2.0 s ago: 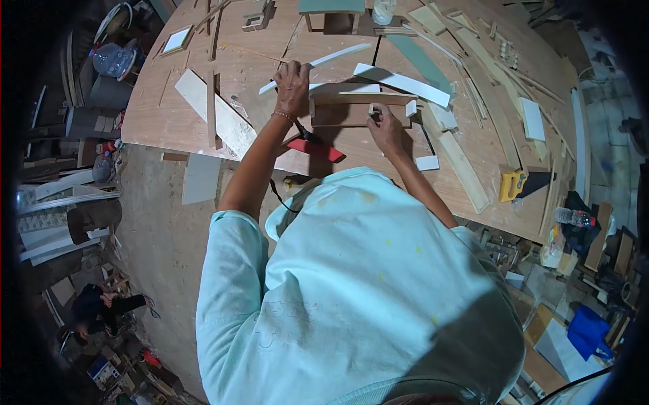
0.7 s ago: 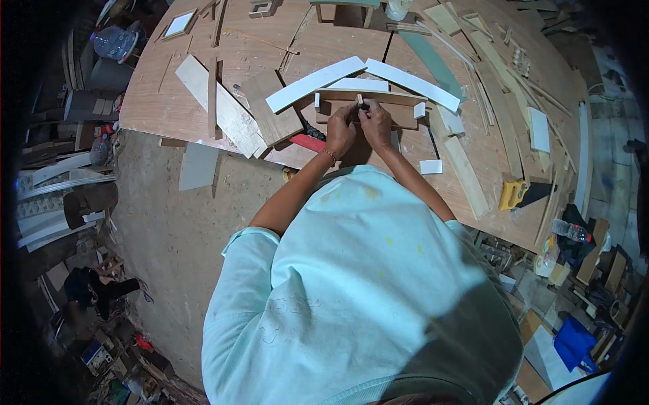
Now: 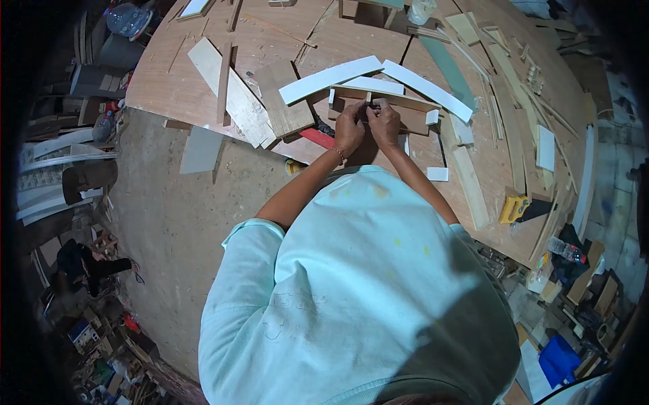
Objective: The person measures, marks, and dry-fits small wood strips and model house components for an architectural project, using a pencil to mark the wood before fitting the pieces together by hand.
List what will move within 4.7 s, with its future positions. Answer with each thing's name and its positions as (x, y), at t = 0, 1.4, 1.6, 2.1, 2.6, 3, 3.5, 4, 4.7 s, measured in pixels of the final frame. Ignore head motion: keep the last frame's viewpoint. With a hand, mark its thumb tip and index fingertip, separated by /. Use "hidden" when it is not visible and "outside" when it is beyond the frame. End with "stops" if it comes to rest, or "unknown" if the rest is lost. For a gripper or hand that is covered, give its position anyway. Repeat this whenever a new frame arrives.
left hand: (356, 121)/(363, 102) (358, 123)/(364, 103) (358, 121)/(358, 108) (334, 112)/(322, 100) (333, 110)/(327, 100) (336, 109)/(325, 74) (336, 109)/(336, 77) (337, 108)/(336, 79) (336, 111)/(335, 84)

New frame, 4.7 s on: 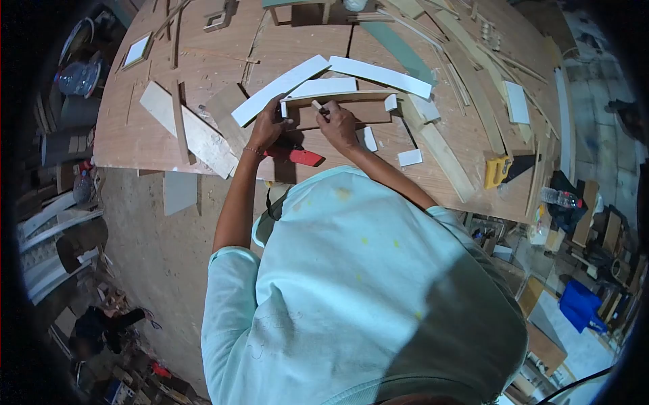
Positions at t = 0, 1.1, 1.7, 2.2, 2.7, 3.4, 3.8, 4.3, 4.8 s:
small wood piece: (318, 106) (314, 119) (299, 125) hidden hidden hidden hidden hidden hidden
left hand: (291, 123)/(284, 96) (291, 125)/(285, 96) (288, 119)/(281, 92) (289, 124)/(279, 95) (290, 123)/(280, 95) (292, 121)/(279, 91) (304, 108)/(301, 75) (369, 106)/(376, 79) (374, 103)/(381, 95)
right hand: (318, 115)/(325, 112) (316, 121)/(319, 113) (298, 126)/(300, 103) (286, 122)/(285, 95) (287, 120)/(285, 96) (293, 118)/(291, 90) (324, 109)/(328, 81) (387, 113)/(395, 80) (391, 112)/(390, 86)

